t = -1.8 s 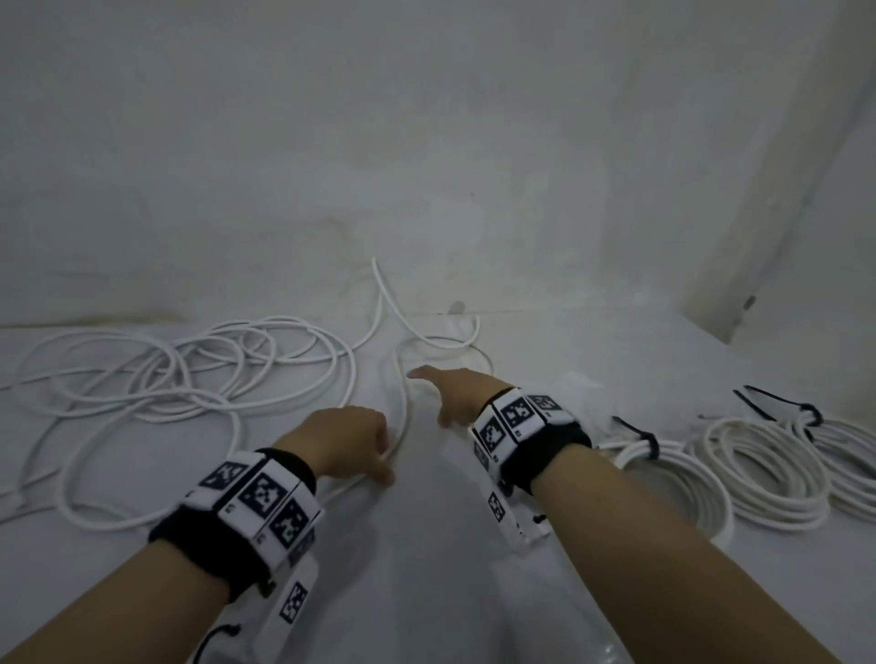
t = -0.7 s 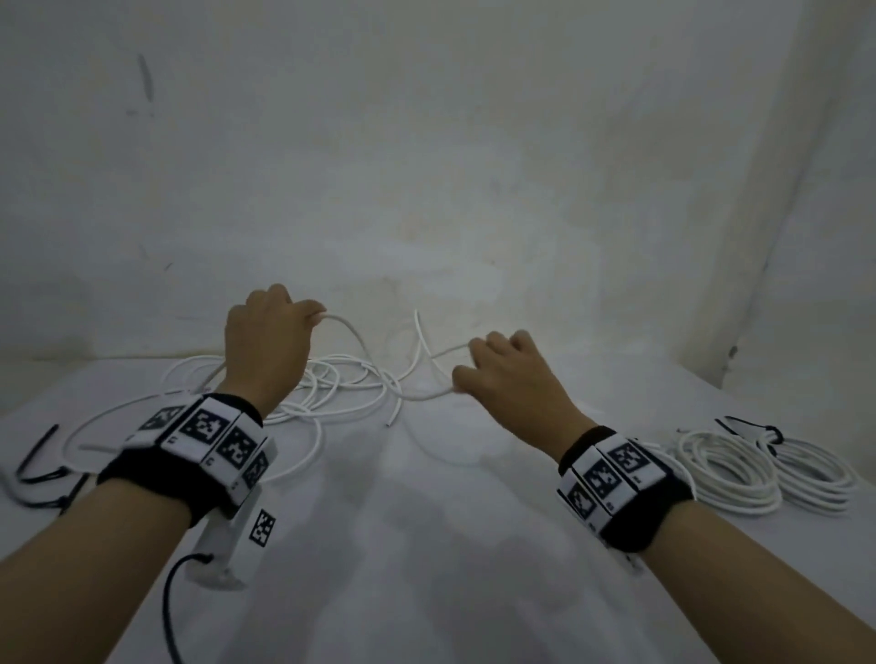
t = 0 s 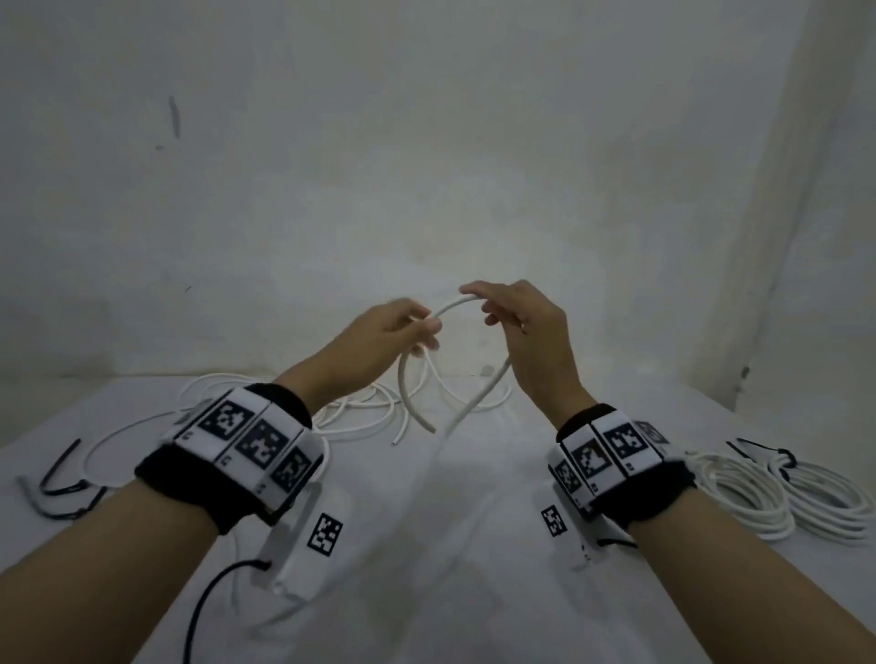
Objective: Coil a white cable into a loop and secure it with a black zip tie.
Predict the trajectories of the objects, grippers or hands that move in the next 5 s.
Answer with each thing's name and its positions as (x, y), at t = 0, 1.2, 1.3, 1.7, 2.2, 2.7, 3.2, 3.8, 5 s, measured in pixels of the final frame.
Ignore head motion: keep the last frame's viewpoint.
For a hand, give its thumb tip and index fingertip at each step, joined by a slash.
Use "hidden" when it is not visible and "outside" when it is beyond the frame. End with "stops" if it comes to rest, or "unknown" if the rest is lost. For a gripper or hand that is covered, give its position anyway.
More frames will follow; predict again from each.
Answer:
white cable: (452, 305) (259, 317) (287, 315) (335, 328) (290, 276) (238, 345) (335, 391) (272, 314) (296, 446)
left hand: (438, 321)/(436, 327) (265, 264)/(289, 271) (298, 291)/(319, 311) (306, 323)/(296, 367) (187, 238)/(190, 275) (243, 267)/(251, 304) (318, 344)/(298, 392) (183, 254)/(206, 294) (287, 359)/(275, 406)
right hand: (500, 305)/(466, 282) (308, 385)/(281, 393) (303, 347)/(284, 360) (354, 275)/(360, 274) (390, 364)/(380, 351) (330, 419)/(315, 424) (324, 327)/(336, 330) (357, 403)/(348, 392) (325, 394)/(301, 366)

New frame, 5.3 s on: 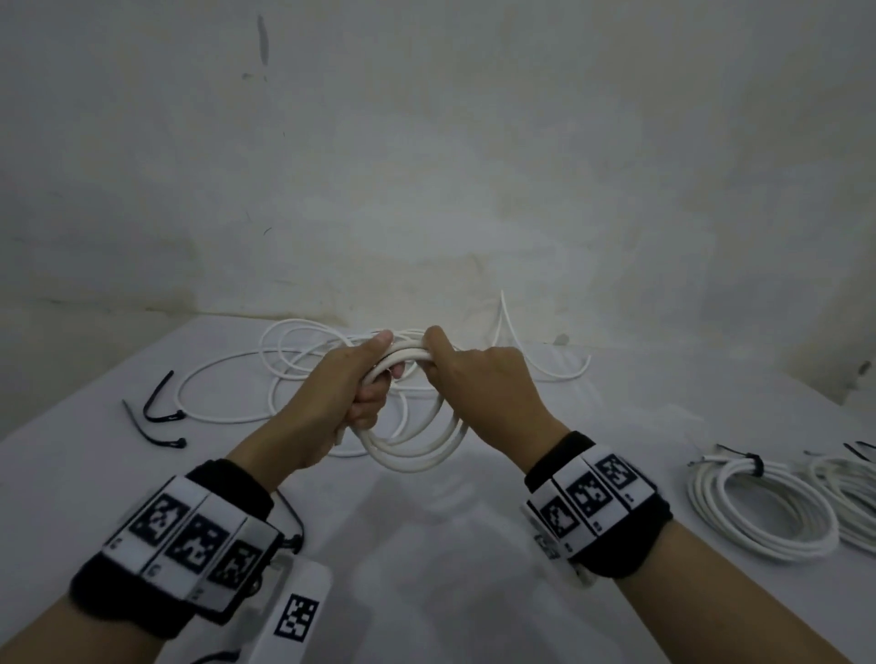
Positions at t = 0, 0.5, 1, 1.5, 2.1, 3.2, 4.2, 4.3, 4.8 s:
white cable: (409, 413) (393, 422) (200, 400) (226, 421) (403, 425) (423, 434) (431, 443) (428, 440) (428, 434)
black zip tie: hidden hidden (284, 517) (314, 490) (412, 402) (443, 392) (457, 398) (456, 390) (452, 373)
left hand: (390, 325)/(399, 376) (397, 336)/(389, 372) (169, 319)/(176, 356) (203, 343)/(206, 391) (411, 353)/(407, 371) (450, 376)/(441, 372) (458, 379)/(459, 374) (454, 375)/(455, 370) (443, 369)/(437, 379)
right hand: (425, 353)/(437, 339) (415, 360)/(413, 343) (304, 525)/(293, 509) (333, 493)/(332, 489) (435, 444)/(436, 436) (444, 375)/(443, 369) (460, 368)/(453, 368) (460, 371)/(447, 344) (447, 373)/(457, 364)

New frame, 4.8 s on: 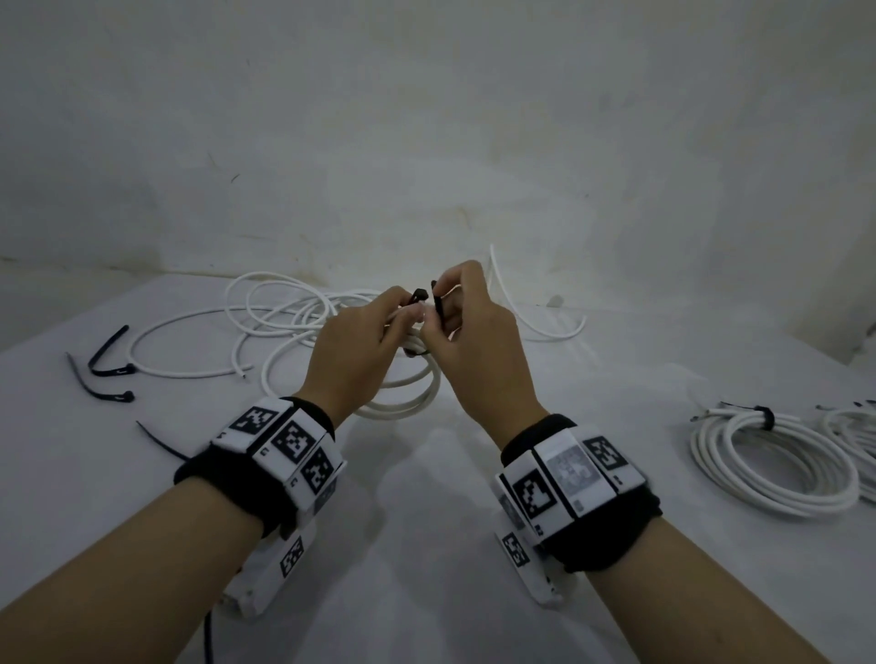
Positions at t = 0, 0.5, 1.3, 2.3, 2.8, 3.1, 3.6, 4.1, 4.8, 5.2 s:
white cable: (401, 379) (401, 383) (403, 386) (396, 378) (405, 383) (409, 381) (412, 400) (415, 410) (418, 392) (431, 402)
black zip tie: (428, 308) (418, 308) (422, 315) (413, 306) (425, 313) (422, 319) (428, 346) (435, 335) (436, 305) (447, 302)
left hand: (418, 302)/(413, 320) (410, 305)/(412, 323) (423, 309)/(423, 316) (412, 303)/(408, 306) (432, 321)/(432, 316) (423, 309)/(418, 323) (419, 319)/(445, 307) (421, 321)/(427, 318) (412, 306)/(415, 300) (443, 310)/(444, 318)
right hand: (422, 305)/(433, 295) (419, 315)/(426, 319) (433, 311)/(436, 320) (421, 320)/(430, 322) (435, 321)/(439, 330) (427, 297)/(432, 305) (425, 298)/(419, 321) (444, 286)/(445, 300) (432, 300)/(443, 313) (454, 288)/(449, 298)

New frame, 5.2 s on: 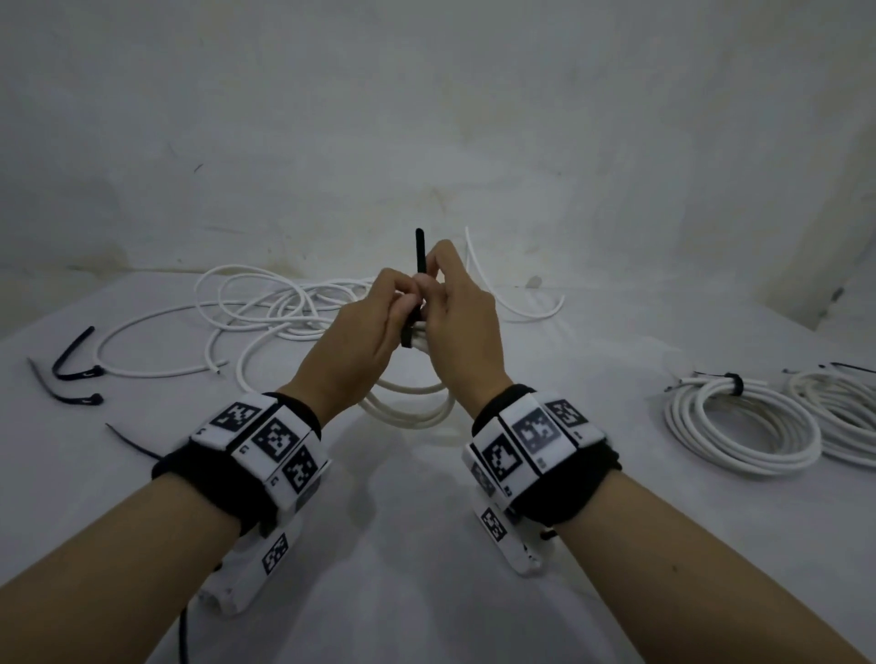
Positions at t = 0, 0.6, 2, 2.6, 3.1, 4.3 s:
white cable: (408, 386) (414, 379) (384, 346) (461, 314) (589, 352) (600, 444)
black zip tie: (419, 285) (427, 288) (378, 284) (467, 277) (575, 322) (607, 396)
left hand: (414, 293)/(417, 301) (443, 344)/(426, 308) (396, 289)/(368, 269) (466, 274)/(452, 271) (615, 408)/(563, 301) (574, 391)/(546, 361)
right hand: (425, 270)/(421, 280) (434, 276)/(429, 281) (420, 318)/(408, 300) (507, 277)/(499, 261) (626, 322)/(616, 313) (592, 370)/(593, 369)

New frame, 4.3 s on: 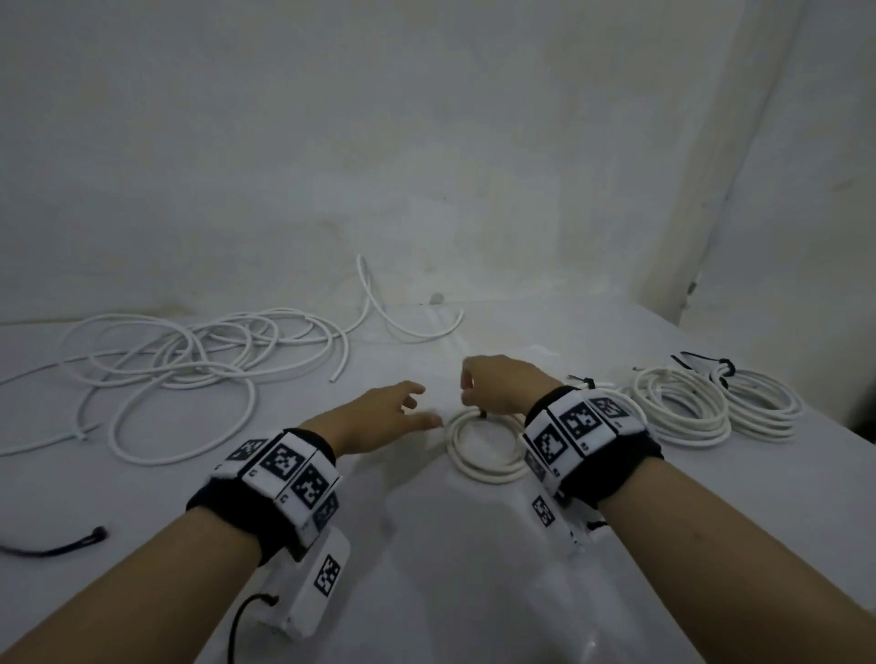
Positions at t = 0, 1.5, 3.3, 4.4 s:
white cable: (171, 372) (335, 331) (295, 302) (272, 396)
left hand: (444, 417)/(427, 387) (311, 353)/(315, 362) (115, 375)/(82, 356) (153, 294)/(174, 309)
right hand: (465, 392)/(470, 389) (346, 256)/(339, 254) (472, 273)/(484, 274) (303, 342)/(292, 319)

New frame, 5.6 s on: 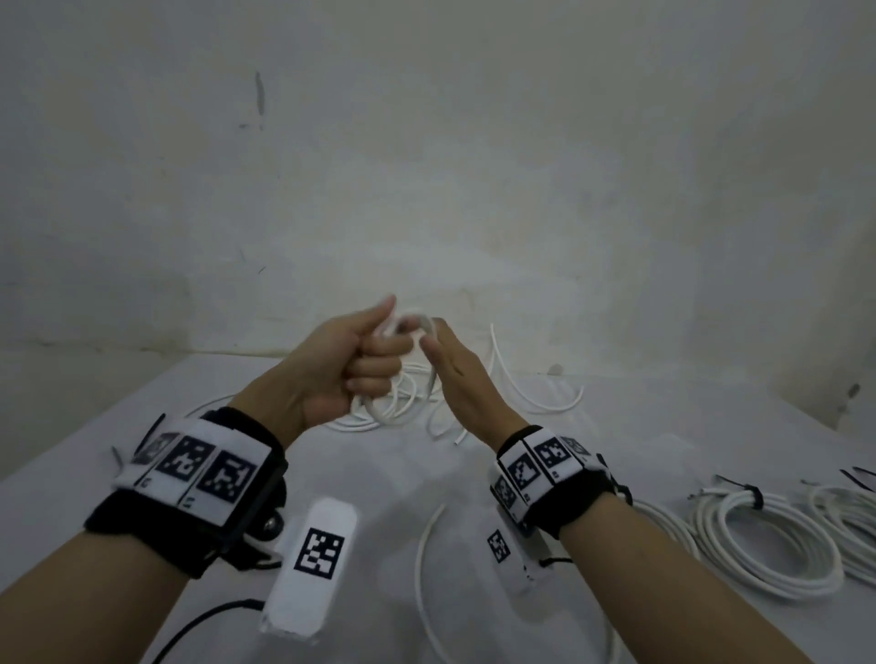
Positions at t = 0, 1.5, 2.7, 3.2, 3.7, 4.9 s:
white cable: (411, 335) (369, 335) (316, 252) (395, 367) (321, 298) (306, 265)
left hand: (401, 298)/(404, 322) (157, 359)/(153, 369) (334, 248)/(338, 272) (394, 343)/(366, 382) (270, 254)/(264, 285) (240, 182)/(229, 222)
right hand: (422, 331)/(397, 337) (620, 364)/(616, 362) (397, 356)/(365, 359) (384, 334)/(413, 343) (460, 288)/(424, 289) (408, 337)/(408, 345)

